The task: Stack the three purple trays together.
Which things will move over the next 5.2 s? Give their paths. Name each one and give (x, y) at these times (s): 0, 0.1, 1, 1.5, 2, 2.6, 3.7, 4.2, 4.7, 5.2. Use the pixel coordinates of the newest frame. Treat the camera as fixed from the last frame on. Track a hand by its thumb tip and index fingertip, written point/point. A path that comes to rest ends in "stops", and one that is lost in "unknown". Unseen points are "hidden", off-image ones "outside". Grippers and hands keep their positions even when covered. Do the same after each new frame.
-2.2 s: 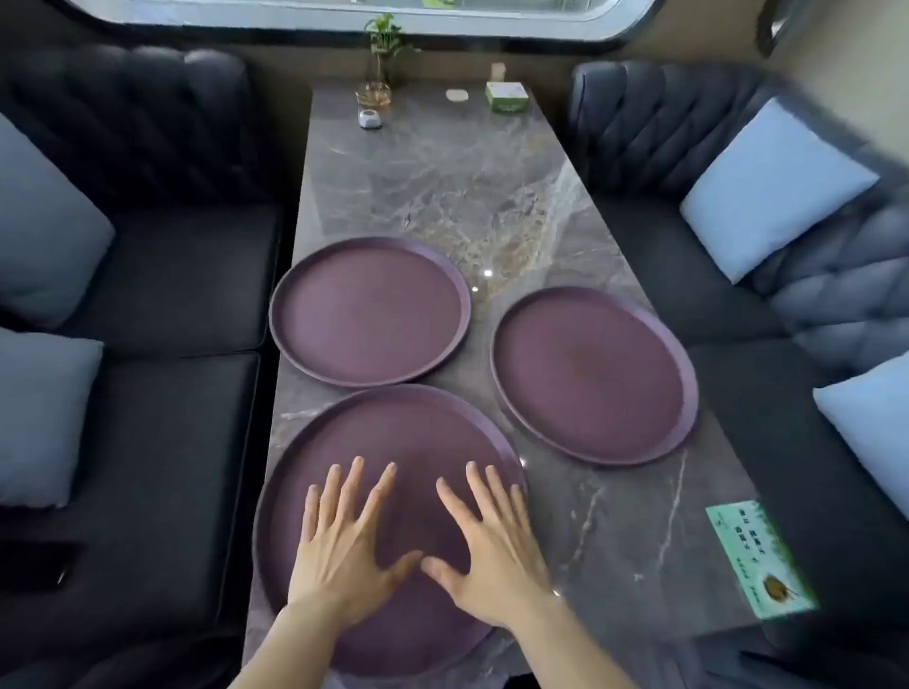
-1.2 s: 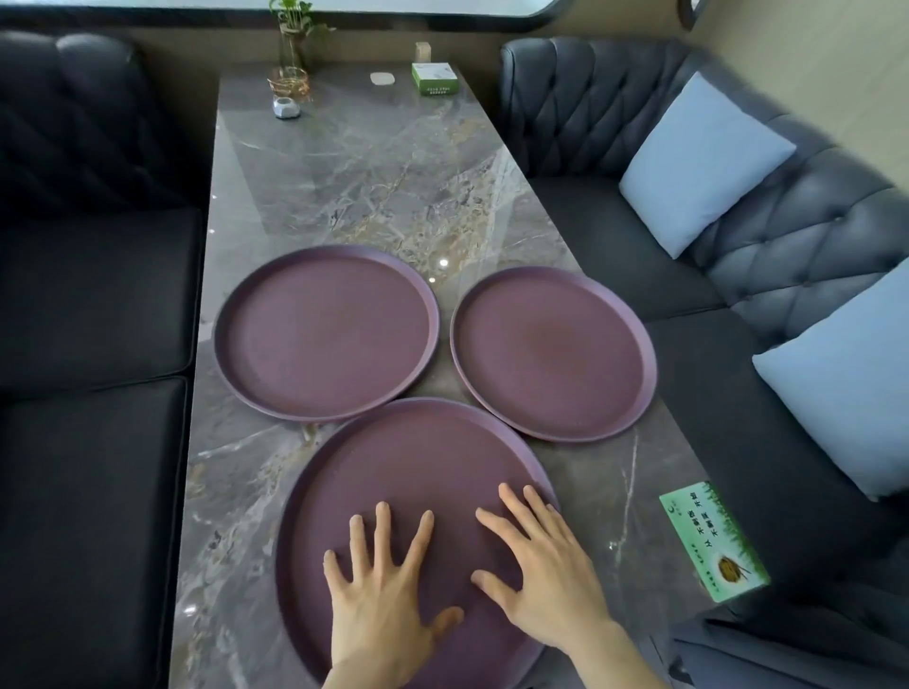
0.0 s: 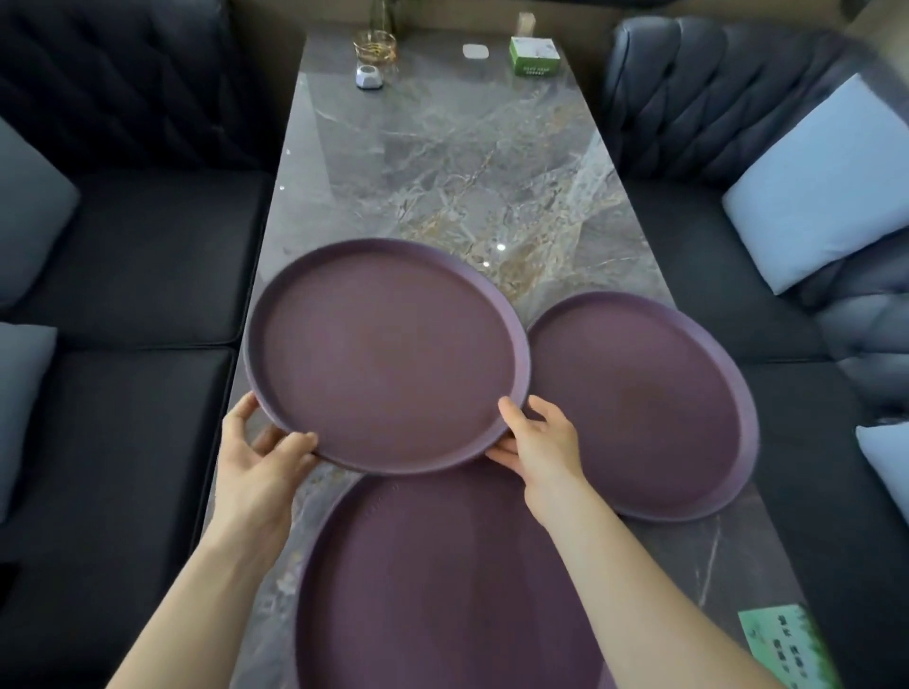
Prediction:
round purple tray: (386, 355) (395, 384) (459, 639) (451, 606) (447, 597) (445, 588) (436, 552) (436, 552) hidden hidden
round purple tray: (636, 405) (636, 405) (636, 405) (636, 405) (636, 405) (636, 405) (653, 404) (593, 441) (449, 592) (457, 611)
left hand: (311, 441)/(273, 389) (302, 481)/(274, 411) (341, 623)/(303, 562) (334, 587)/(303, 549) (309, 579)/(304, 540) (455, 618)/(429, 542) (601, 350)/(547, 309) (499, 367)/(446, 338) (358, 574)/(288, 535) (364, 614)/(294, 559)
right hand: (499, 401)/(522, 396) (515, 426)/(538, 418) (582, 634)/(643, 600) (552, 624)/(624, 596) (550, 607)/(617, 576) (547, 604)/(615, 573) (744, 400)/(786, 408) (724, 419)/(766, 420) (578, 570)/(628, 541) (582, 603)/(633, 574)

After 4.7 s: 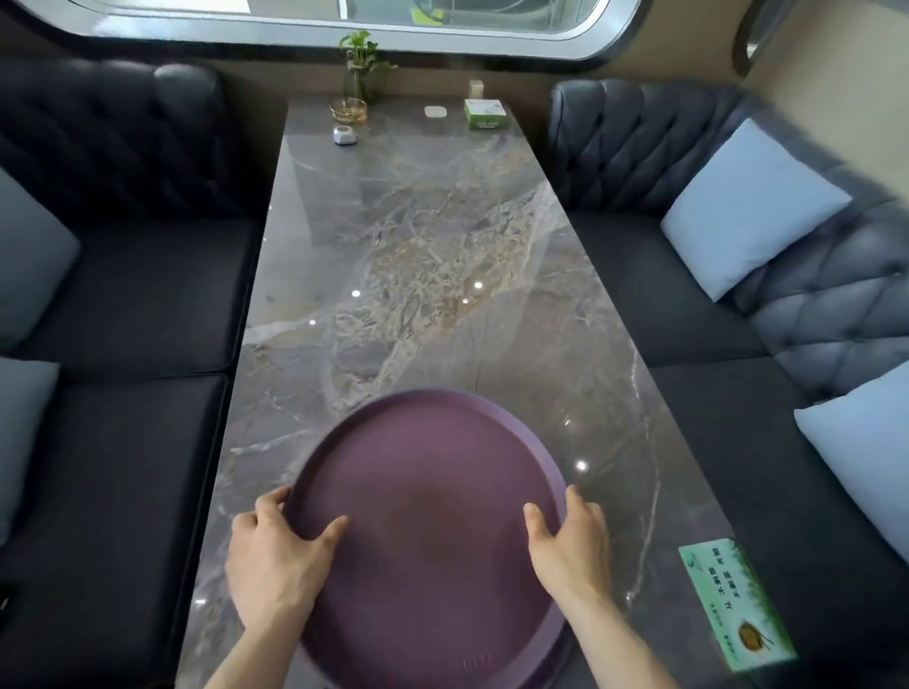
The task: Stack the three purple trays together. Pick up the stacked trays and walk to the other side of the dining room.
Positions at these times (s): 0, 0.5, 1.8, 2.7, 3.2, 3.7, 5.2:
round purple tray: (428, 537) (436, 559) (437, 556) (438, 558) (429, 503) (310, 232) hidden
left hand: (349, 525)/(287, 500) (355, 566)/(292, 524) (386, 543)/(290, 519) (356, 521)/(299, 505) (326, 486)/(275, 454) outside unknown
right hand: (532, 505)/(574, 485) (540, 539)/(583, 515) (518, 543)/(579, 504) (533, 540)/(593, 516) (551, 466)/(597, 438) (560, 128)/(648, 109) unknown

